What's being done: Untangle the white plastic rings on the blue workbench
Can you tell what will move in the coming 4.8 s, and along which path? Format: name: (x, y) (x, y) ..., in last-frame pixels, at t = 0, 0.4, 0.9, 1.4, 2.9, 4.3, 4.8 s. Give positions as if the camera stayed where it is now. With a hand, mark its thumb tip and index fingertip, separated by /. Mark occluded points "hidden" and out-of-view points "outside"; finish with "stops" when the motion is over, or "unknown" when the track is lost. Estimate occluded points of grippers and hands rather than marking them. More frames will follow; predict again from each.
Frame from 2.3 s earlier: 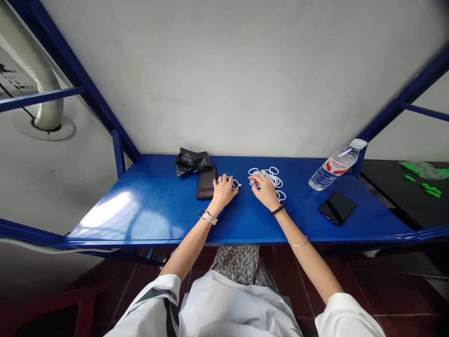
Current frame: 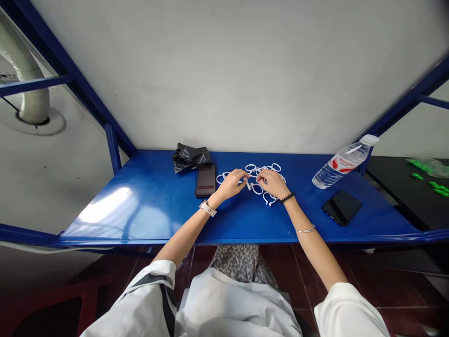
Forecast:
white plastic ring: (251, 183) (249, 179) (249, 179) (250, 179) (250, 179) (233, 180) (234, 181)
left hand: (246, 180)/(250, 179) (246, 178)/(248, 177) (251, 177)/(250, 173) (253, 177)/(249, 179) (253, 176)/(249, 178) (231, 176)/(230, 178) (233, 176)/(233, 177)
right hand: (260, 179)/(257, 183) (247, 183)/(247, 182) (245, 184)/(244, 181) (244, 184)/(246, 177) (245, 185)/(248, 180) (251, 180)/(247, 173) (249, 178)/(245, 173)

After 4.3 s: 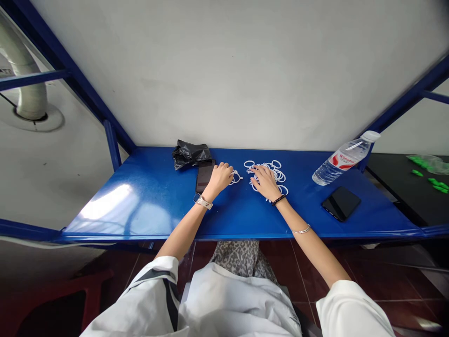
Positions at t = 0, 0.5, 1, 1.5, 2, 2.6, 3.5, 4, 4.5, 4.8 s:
white plastic ring: hidden hidden hidden (254, 163) (245, 170) (245, 172) (248, 175) stops
left hand: (232, 173)/(231, 175) (234, 172)/(233, 174) (243, 177)/(242, 177) (243, 176)/(246, 171) (246, 174)/(248, 161) (250, 176)/(245, 169) (253, 181)/(249, 171) (257, 179)/(249, 182) (256, 186)/(258, 180) (254, 185)/(255, 175)
right hand: (251, 177)/(248, 170) (249, 175)/(245, 169) (251, 174)/(247, 175) (256, 171)/(250, 170) (251, 176)/(244, 179) (253, 176)/(251, 178) (254, 172)/(250, 170) (254, 173)/(250, 172) (252, 175)/(249, 174) (252, 177)/(247, 175)

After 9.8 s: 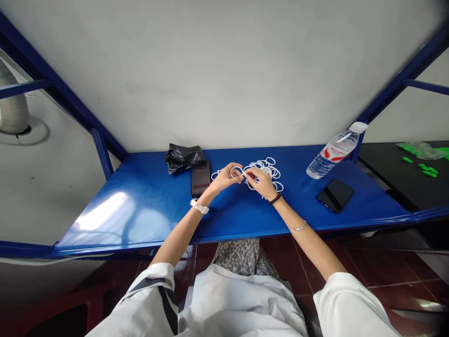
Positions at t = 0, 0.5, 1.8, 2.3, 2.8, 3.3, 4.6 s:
left hand: (247, 177)/(243, 169) (245, 176)/(244, 168) (238, 163)/(240, 172) (240, 163)/(239, 173) (239, 161)/(239, 177) stops

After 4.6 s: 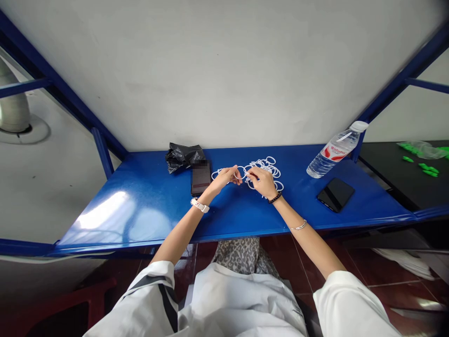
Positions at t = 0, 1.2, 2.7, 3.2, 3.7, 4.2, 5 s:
white plastic ring: (240, 172) (239, 172) (230, 174) (231, 174) hidden hidden hidden
left hand: (241, 163)/(239, 178) (241, 162)/(239, 177) (229, 171)/(230, 174) (231, 172)/(232, 173) (244, 175)/(244, 175) (245, 183)/(249, 179) (249, 176)/(245, 178)
right hand: (247, 172)/(248, 178) (245, 173)/(244, 174) (246, 181)/(247, 181) (247, 176)/(249, 178) (249, 171)/(250, 174) (250, 167)/(252, 169) (255, 164)/(256, 166)

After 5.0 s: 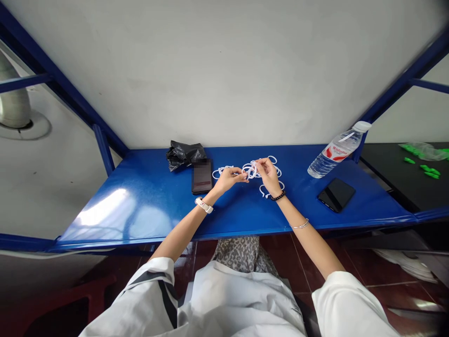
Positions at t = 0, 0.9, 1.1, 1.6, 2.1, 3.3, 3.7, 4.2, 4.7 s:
white plastic ring: (248, 169) (239, 164) (239, 166) (242, 170) (244, 173) (246, 172) (245, 170) (246, 174) (245, 174)
left hand: (250, 175)/(246, 177) (243, 166)/(239, 170) (243, 166)/(238, 171) (245, 167)/(241, 174) (245, 168)/(242, 171) (245, 168)/(241, 170) (245, 168)/(244, 166) (245, 168)/(243, 171) (245, 168)/(239, 174)
right hand: (256, 163)/(257, 165) (254, 167)/(257, 170) (255, 169)/(257, 172) (249, 174)/(246, 164) (244, 177)/(240, 166) (243, 176)/(242, 169) (244, 175)/(243, 168) (243, 177)/(242, 171) (241, 178)/(240, 173)

